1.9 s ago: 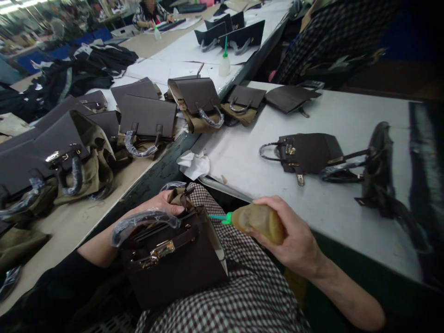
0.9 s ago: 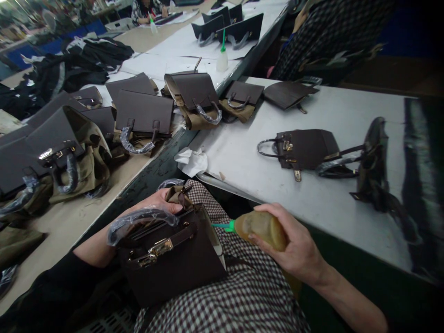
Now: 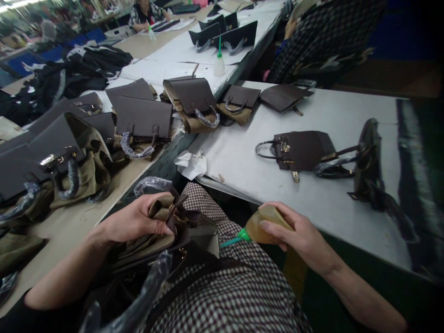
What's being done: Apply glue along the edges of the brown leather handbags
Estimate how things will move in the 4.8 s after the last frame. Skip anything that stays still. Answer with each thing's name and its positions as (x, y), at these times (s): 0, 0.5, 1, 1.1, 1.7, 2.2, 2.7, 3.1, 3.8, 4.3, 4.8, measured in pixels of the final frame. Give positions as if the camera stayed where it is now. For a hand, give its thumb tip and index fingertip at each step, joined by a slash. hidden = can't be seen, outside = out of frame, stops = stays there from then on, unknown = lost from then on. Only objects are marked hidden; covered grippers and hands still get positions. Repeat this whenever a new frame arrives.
brown leather handbag with olive lining: (166, 248) (173, 252) (172, 256) (172, 257) (171, 262) (171, 269) (170, 267) (170, 267) (171, 263) stops
amber glue bottle with green nozzle: (266, 227) (247, 218) (245, 221) (244, 223) (244, 235) (247, 237) (245, 257) (250, 273) (254, 271) (253, 265) (250, 255)
left hand: (175, 232)/(174, 220) (177, 252)/(175, 241) (176, 267)/(178, 256) (175, 267)/(177, 256) (168, 290)/(175, 279) (158, 298)/(173, 287) (163, 287)/(177, 271) (166, 287)/(173, 262) (167, 286)/(174, 262) (168, 285)/(180, 267) (173, 279)/(181, 266)
right hand: (261, 220)/(260, 212) (242, 219)/(246, 204) (240, 222)/(242, 208) (240, 223)/(241, 210) (238, 234)/(239, 223) (239, 228)/(241, 228) (239, 246)/(237, 249) (244, 259)/(241, 262) (248, 259)/(244, 249) (247, 252)/(242, 252) (245, 243)/(243, 242)

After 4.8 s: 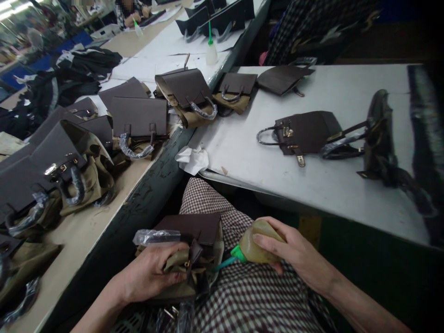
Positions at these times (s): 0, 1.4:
amber glue bottle with green nozzle: (260, 243) (322, 237)
right hand: (254, 232)/(252, 232) (333, 228)/(311, 223)

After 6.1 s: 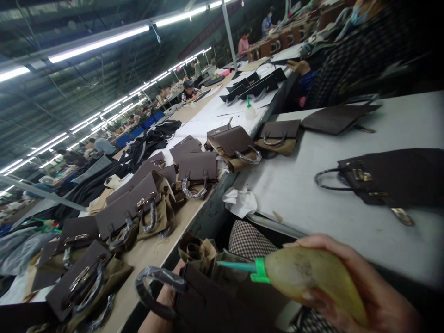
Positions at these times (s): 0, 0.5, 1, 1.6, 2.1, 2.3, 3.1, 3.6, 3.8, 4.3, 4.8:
brown leather handbag with olive lining: (212, 301) (222, 298) (230, 296) (242, 305) (242, 306) (243, 306) (243, 312) stops
amber glue bottle with green nozzle: hidden (313, 276) (330, 259) (324, 254) (337, 272) (344, 278) (346, 274) (376, 291) (378, 295) (382, 295) (375, 289)

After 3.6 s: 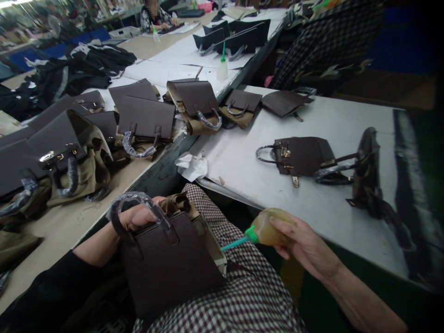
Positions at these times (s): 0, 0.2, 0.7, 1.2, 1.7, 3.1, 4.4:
brown leather handbag with olive lining: (171, 261) (171, 261) (171, 260) (172, 261) (172, 263) (172, 265) (187, 262)
amber glue bottle with green nozzle: (272, 228) (272, 231) (275, 231) (272, 228) (259, 220) (254, 231) (269, 236)
left hand: (167, 222)/(177, 211) (169, 222)/(180, 212) (169, 223)/(180, 210) (170, 223)/(180, 212) (169, 220)/(178, 210) (170, 222)/(177, 215) (158, 269)/(162, 269)
right hand: (269, 218)/(260, 218) (271, 219)/(263, 224) (282, 224)/(263, 217) (268, 230)/(269, 201) (256, 226)/(260, 200) (248, 236)/(250, 213) (264, 233)/(263, 218)

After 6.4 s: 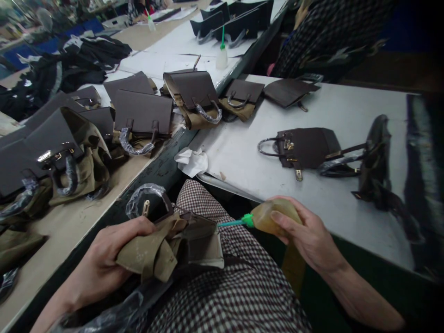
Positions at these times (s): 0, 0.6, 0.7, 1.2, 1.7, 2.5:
brown leather handbag with olive lining: (173, 252) (178, 240) (178, 240) (179, 244) stops
amber glue bottle with green nozzle: (274, 217) (249, 215) (245, 213) (250, 217) (251, 233) (259, 237)
left hand: (148, 250)/(155, 243) (172, 257)/(173, 259) stops
right hand: (272, 212)/(269, 203) (245, 214)/(247, 202) (240, 213)/(242, 201) (245, 212)/(247, 207) (244, 224)/(244, 224) (252, 231)/(254, 223)

